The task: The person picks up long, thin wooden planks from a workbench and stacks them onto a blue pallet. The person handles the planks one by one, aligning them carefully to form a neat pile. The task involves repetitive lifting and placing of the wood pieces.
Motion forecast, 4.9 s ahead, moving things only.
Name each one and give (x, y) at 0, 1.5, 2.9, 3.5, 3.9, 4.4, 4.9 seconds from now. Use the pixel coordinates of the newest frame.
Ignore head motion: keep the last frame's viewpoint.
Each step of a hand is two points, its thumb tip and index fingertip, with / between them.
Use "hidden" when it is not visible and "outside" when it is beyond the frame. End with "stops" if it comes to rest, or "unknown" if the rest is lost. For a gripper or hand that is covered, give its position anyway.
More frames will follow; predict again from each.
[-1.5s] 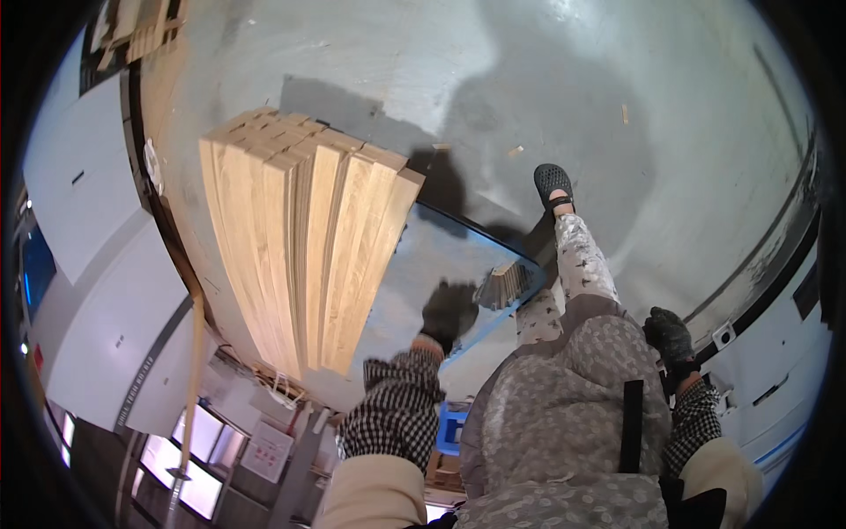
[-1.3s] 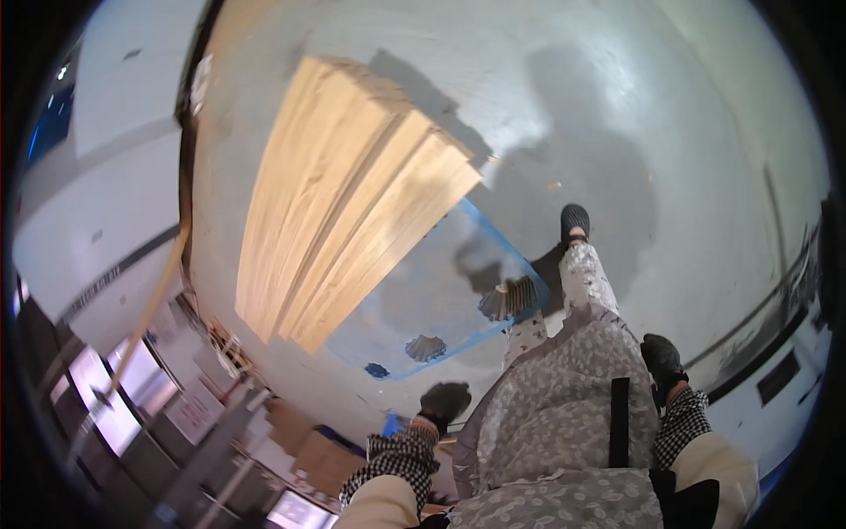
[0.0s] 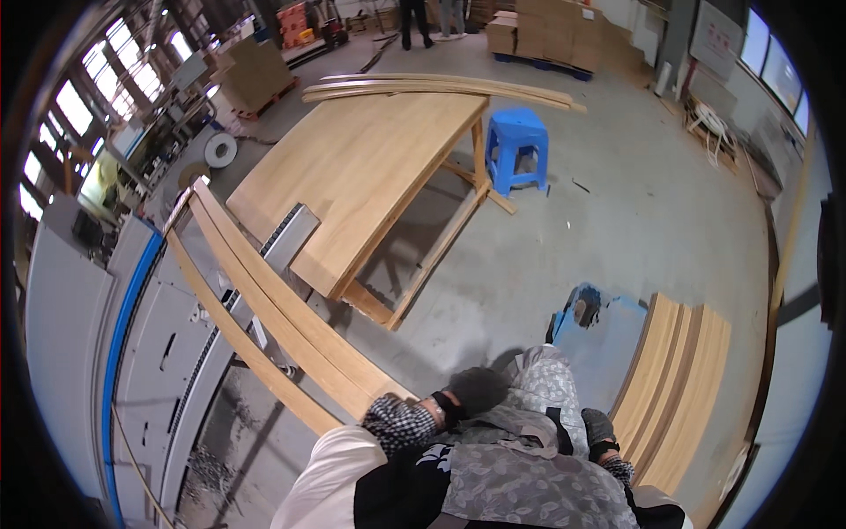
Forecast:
bundle of long wooden planks: (284, 315) (300, 310) (401, 179) (404, 174) (403, 154) (416, 158) (416, 158)
long thin wooden plank: (241, 344) (287, 344) (396, 182) (392, 183) (383, 187) (371, 184) (428, 94)
left hand: (507, 393)/(507, 387) (413, 429)/(403, 429) (472, 197)/(480, 209) (478, 203)/(481, 215) (484, 213)/(476, 209) (487, 202)/(476, 196) (515, 133)/(507, 129)
right hand: (579, 421)/(582, 420) (387, 385)/(382, 371) (554, 219)/(550, 240) (552, 231)/(537, 240) (553, 245)/(542, 226) (551, 238)/(541, 218) (564, 164)/(548, 133)

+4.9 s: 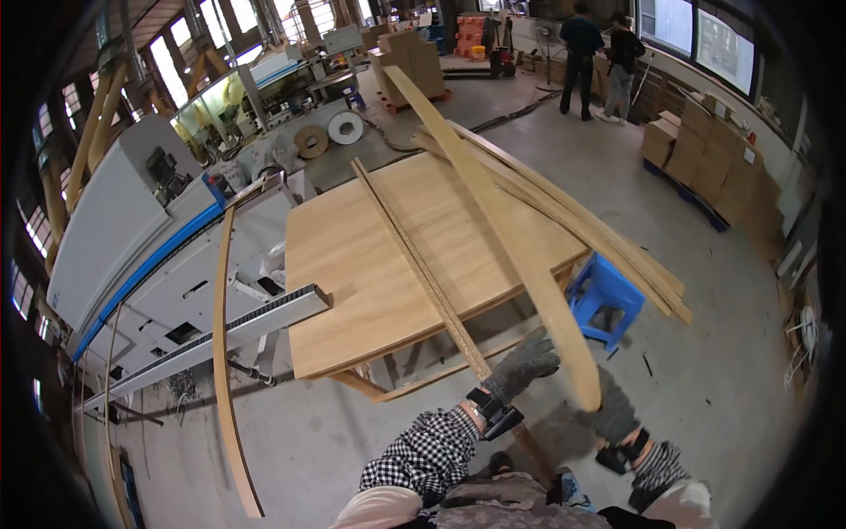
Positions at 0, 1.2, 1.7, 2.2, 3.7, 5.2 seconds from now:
bundle of long wooden planks: (443, 307) (443, 307) (444, 314) (424, 310) (391, 330) (374, 308)
long thin wooden plank: (509, 231) (555, 210) stops
long thin wooden plank: (219, 350) (219, 350) (219, 350) (176, 362) (281, 375) (363, 317)
left hand: (549, 356)/(553, 337) (464, 459)/(460, 448) (400, 467)/(383, 457) (252, 483)/(240, 478) outside (432, 477)/(406, 463)
right hand: (578, 414)/(591, 368) (623, 309)/(627, 290) (513, 432)/(517, 415) (493, 443)/(496, 421) (420, 467)/(432, 433) (405, 440)/(405, 427)

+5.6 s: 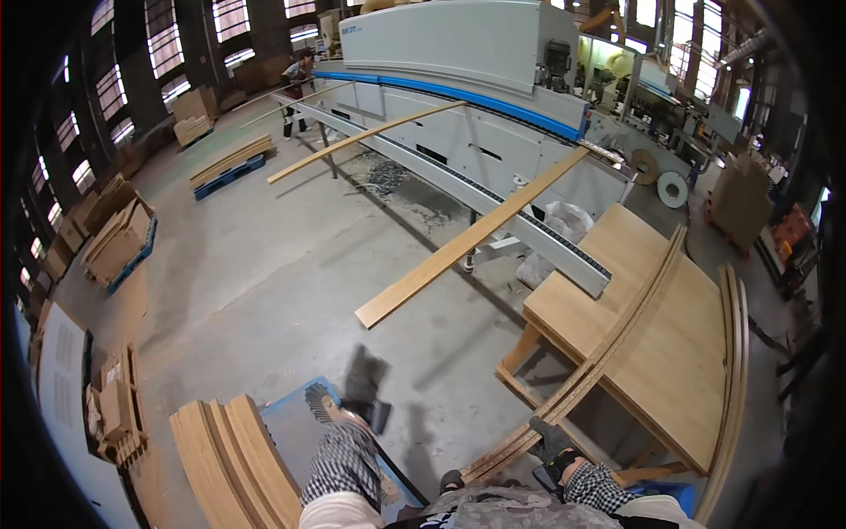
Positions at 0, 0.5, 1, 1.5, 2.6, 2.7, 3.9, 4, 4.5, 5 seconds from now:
long thin wooden plank: (476, 234) (504, 257) (536, 320) (600, 342) (611, 349) (614, 346) (620, 343) stops
left hand: (367, 359)/(371, 352) (404, 384)/(406, 376) (371, 514)/(356, 498) (396, 490)/(390, 477) (479, 467)/(469, 452) stops
right hand: (537, 419)/(534, 421) (549, 394)/(566, 380) (468, 384)/(460, 383) (526, 370)/(525, 371) (529, 434)/(552, 400) (526, 438)/(546, 402) (529, 429)/(524, 421) stops

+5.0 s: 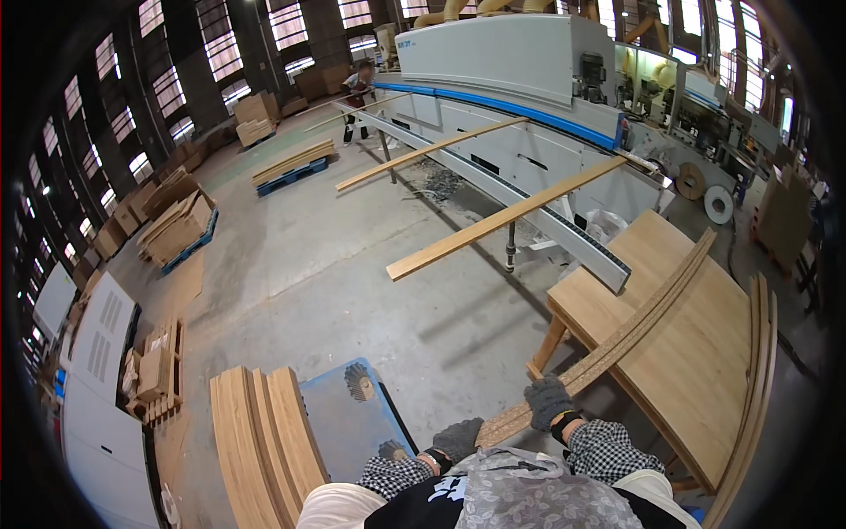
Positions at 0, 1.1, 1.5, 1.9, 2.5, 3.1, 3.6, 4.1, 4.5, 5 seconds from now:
bundle of long wooden planks: (634, 336) (631, 338) (631, 339) (629, 336) (631, 336) (627, 339) (623, 343) (631, 338) (618, 345) (618, 345)
long thin wooden plank: (504, 217) (504, 217) (504, 217) (504, 217) (504, 217) (504, 217) (504, 217) (533, 222) (580, 229) (666, 293)
left hand: (485, 443)/(481, 428) (484, 444)/(481, 427) (485, 441)/(481, 426) (483, 440)/(480, 427) (483, 443)/(481, 426) (483, 444)/(481, 425) (484, 447)/(483, 427) (407, 304)/(409, 302) (439, 391)/(440, 384) (394, 481)/(392, 469)
right hand: (536, 407)/(533, 398) (537, 410)/(533, 396) (536, 409)/(532, 396) (536, 409)/(531, 395) (537, 410)/(532, 395) (536, 408)/(532, 396) (537, 409)/(532, 398) (534, 412)/(530, 398) (498, 415)/(513, 382) (492, 378)/(487, 384)

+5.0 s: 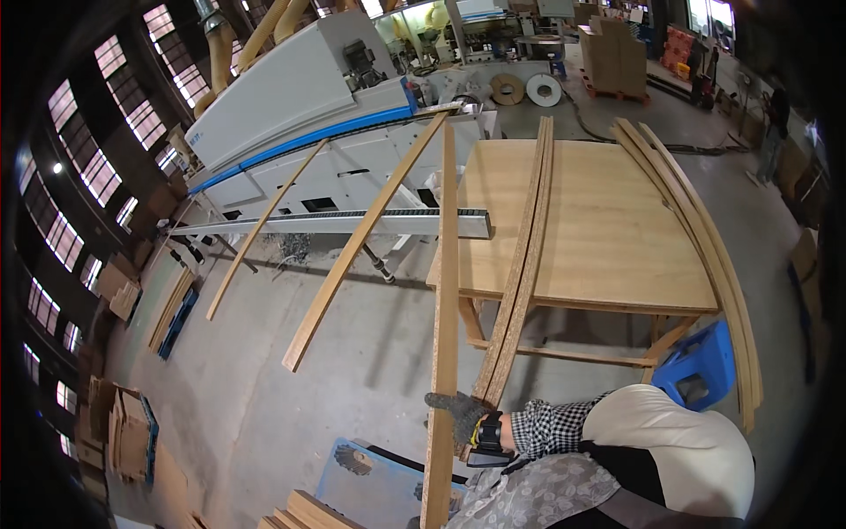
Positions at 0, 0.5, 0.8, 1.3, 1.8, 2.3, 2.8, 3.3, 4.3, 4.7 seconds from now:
bundle of long wooden planks: (526, 271) (526, 271) (526, 271) (531, 277) (525, 284) (526, 283) (527, 290) (523, 288) (524, 277) (526, 274)
long thin wooden plank: (447, 304) (524, 283) (524, 270) (514, 271) (509, 279) (508, 278) (508, 287) (500, 290) (507, 275) (511, 273)
long thin wooden plank: (354, 243) (354, 243) (354, 243) (354, 243) (354, 243) (354, 243) (354, 243) (354, 243) (409, 257) (441, 279)
left hand: (436, 525)/(425, 517) (436, 482)/(422, 472) (441, 465)/(427, 452) (457, 450)/(444, 432) (449, 443)/(449, 437) (440, 434)/(463, 435) (440, 435)/(463, 428) (431, 431)/(451, 431) (385, 398)/(393, 397) (441, 469)/(436, 455)
right hand: (430, 397)/(432, 402) (460, 346)/(460, 353) (463, 343)/(463, 347) (465, 380)/(466, 358) (474, 379)/(473, 359) (475, 375)/(474, 355) (478, 373)/(476, 350) (481, 369)/(481, 354) (483, 372)/(484, 357) (441, 363)/(441, 362)

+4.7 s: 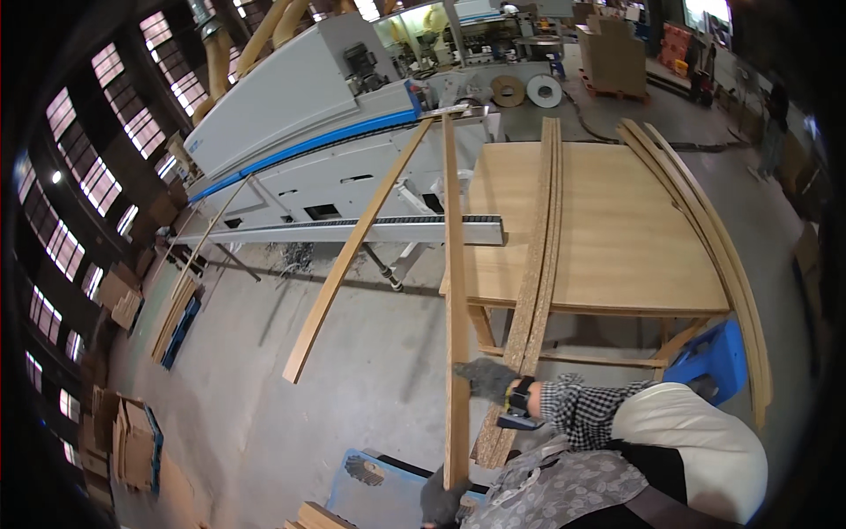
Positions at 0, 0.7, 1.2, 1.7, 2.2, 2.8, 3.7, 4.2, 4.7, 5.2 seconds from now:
bundle of long wooden planks: (545, 284) (545, 284) (542, 289) (541, 292) (546, 250) (554, 224) (571, 206) (585, 183) (582, 186) (577, 179)
long thin wooden plank: (457, 291) (512, 293) (516, 285) (519, 288) (538, 240) (547, 205) (559, 197) (573, 179) (573, 176) (572, 158)
left hand: (465, 481)/(458, 467) (464, 478)/(450, 456) (487, 445)/(474, 426) (529, 411)/(497, 373) (504, 446)/(479, 416) (502, 399)/(475, 367) (519, 328)/(488, 294) (517, 336)/(487, 295) (524, 330)/(492, 295) (542, 310)/(508, 281)
right hand: (460, 376)/(459, 374) (475, 358)/(484, 364) (498, 386)/(511, 357) (521, 380)/(537, 352) (533, 275)/(517, 263) (544, 288)/(516, 274) (602, 151)/(600, 146) (589, 154)/(580, 152) (591, 156)/(586, 154) (582, 229)/(553, 208)

